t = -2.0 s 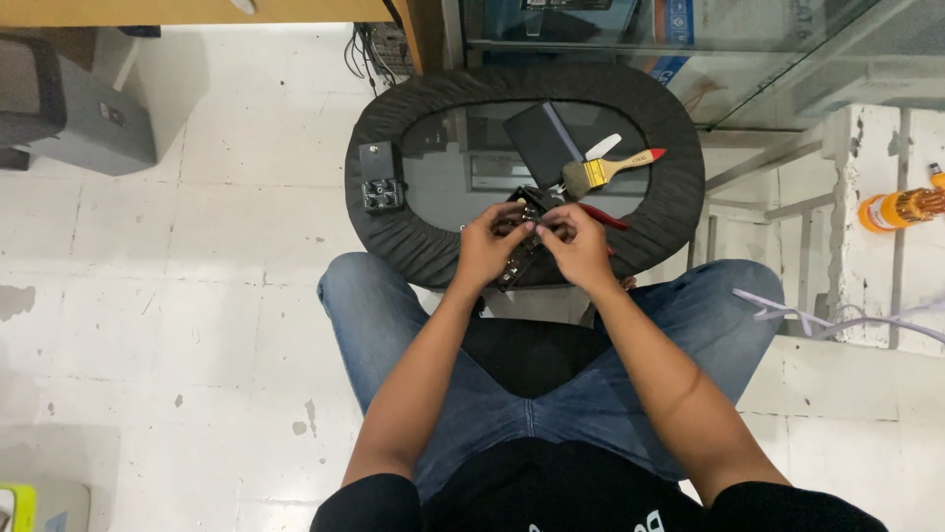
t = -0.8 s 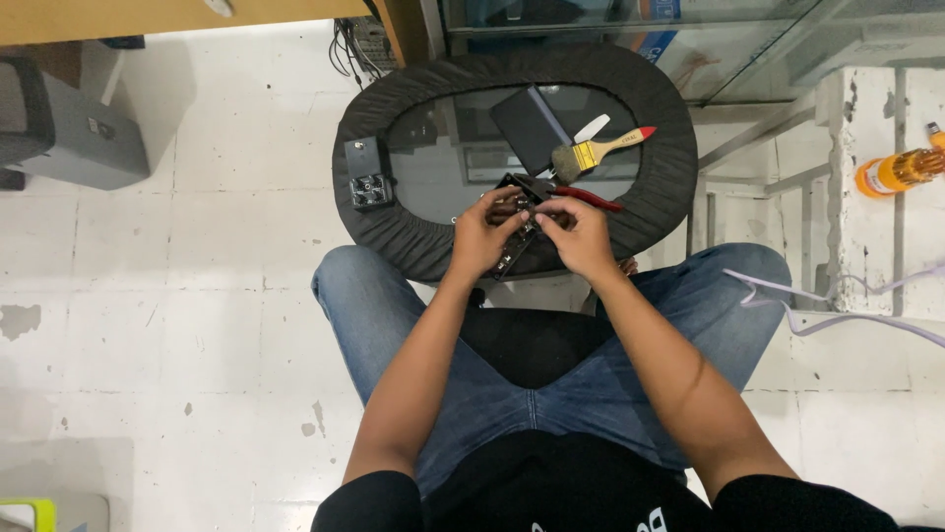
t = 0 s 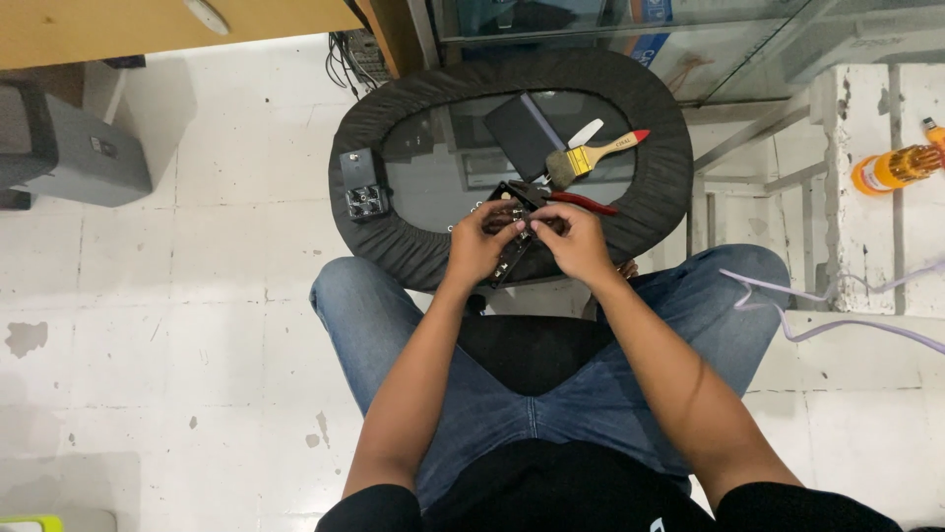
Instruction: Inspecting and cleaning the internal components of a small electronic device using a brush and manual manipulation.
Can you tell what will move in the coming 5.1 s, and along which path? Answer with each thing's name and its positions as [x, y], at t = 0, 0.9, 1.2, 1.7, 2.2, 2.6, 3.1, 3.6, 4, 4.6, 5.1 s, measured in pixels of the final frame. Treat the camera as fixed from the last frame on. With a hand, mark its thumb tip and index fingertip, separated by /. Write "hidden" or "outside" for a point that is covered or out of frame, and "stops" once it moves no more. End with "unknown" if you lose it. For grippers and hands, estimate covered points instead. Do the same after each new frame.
small circuit board with metal components: [520, 219] [521, 219] [521, 219] [521, 219] [521, 218] [522, 220] [539, 221] stops
left hand: [526, 222]/[513, 199] [523, 225]/[517, 200] [523, 224]/[518, 199] [521, 224]/[518, 199] [524, 224]/[519, 200] [515, 224]/[507, 211] [545, 234]/[536, 194] [549, 231]/[551, 216] stops
right hand: [535, 222]/[531, 212] [534, 225]/[530, 214] [534, 225]/[531, 215] [535, 227]/[531, 217] [535, 226]/[531, 216] [540, 225]/[534, 207] [552, 220]/[547, 210] [558, 223]/[554, 216] [556, 226]/[558, 220] [561, 212]/[560, 211] [553, 225]/[552, 219]

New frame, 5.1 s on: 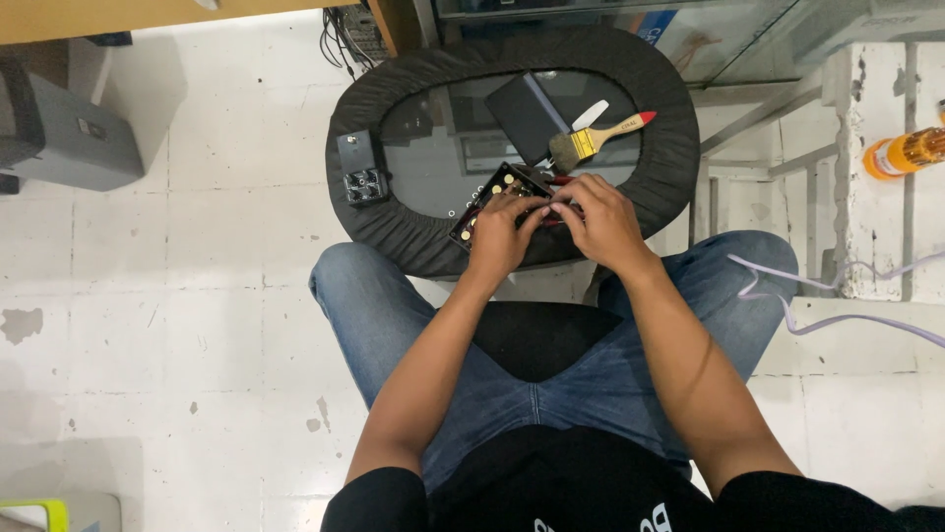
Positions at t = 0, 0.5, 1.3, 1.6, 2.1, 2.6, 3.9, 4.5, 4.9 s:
right hand: [557, 206]/[556, 200] [553, 203]/[554, 200] [554, 208]/[553, 195] [553, 210]/[547, 200] [553, 210]/[553, 206] [560, 202]/[562, 198] [550, 202]/[547, 186] [540, 202]/[542, 194] [538, 204]/[541, 196]

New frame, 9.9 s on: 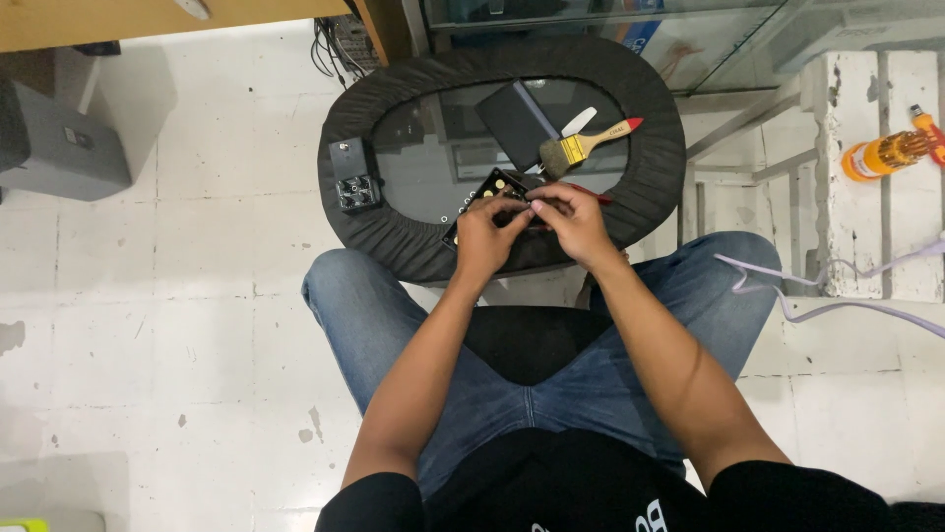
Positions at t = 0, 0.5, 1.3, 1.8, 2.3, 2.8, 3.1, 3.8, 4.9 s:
left hand: [532, 213]/[526, 207] [533, 209]/[526, 204] [522, 226]/[500, 180] [522, 226]/[504, 168] [524, 228]/[504, 169] [523, 222]/[506, 174] [521, 229]/[505, 168] [524, 224]/[506, 171] [519, 219]/[491, 178]

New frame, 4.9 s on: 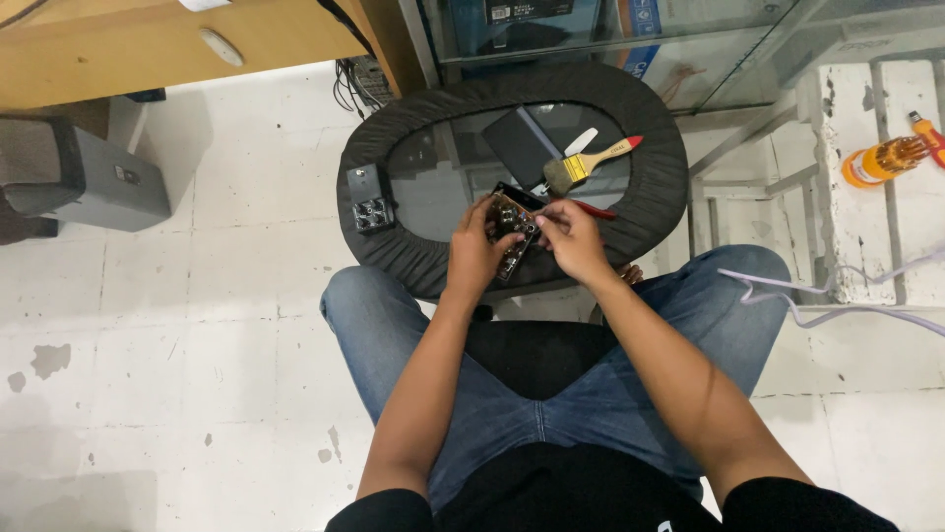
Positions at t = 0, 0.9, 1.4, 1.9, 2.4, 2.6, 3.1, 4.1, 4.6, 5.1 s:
left hand: [525, 236]/[496, 198] [513, 225]/[501, 203] [512, 225]/[505, 202] [515, 227]/[511, 202] [516, 229]/[510, 205] [516, 228]/[511, 205] [512, 228]/[510, 205] stops

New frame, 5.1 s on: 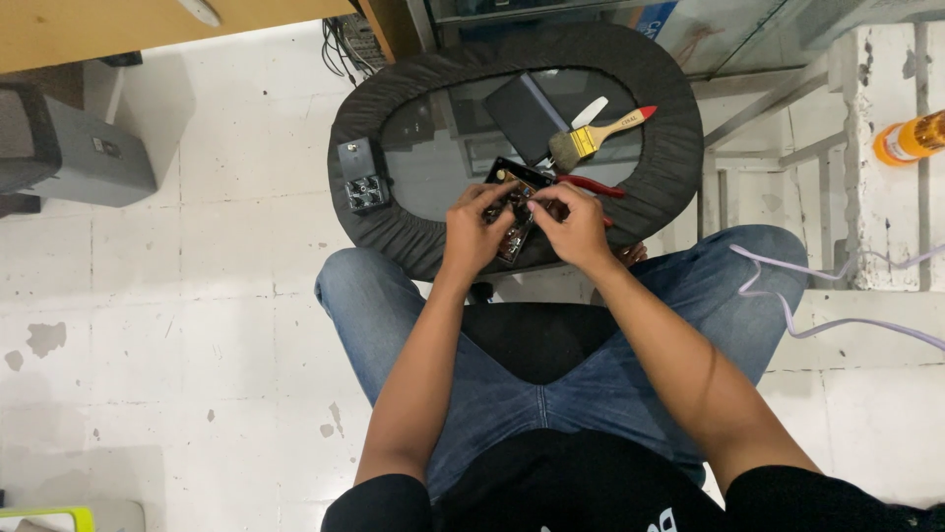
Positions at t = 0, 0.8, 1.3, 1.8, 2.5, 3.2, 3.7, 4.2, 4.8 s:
left hand: [510, 204]/[516, 181] [516, 208]/[518, 183] [510, 204]/[517, 178] [509, 199]/[511, 176] [506, 204]/[510, 186] [500, 194]/[496, 180] [500, 195]/[500, 183] stops

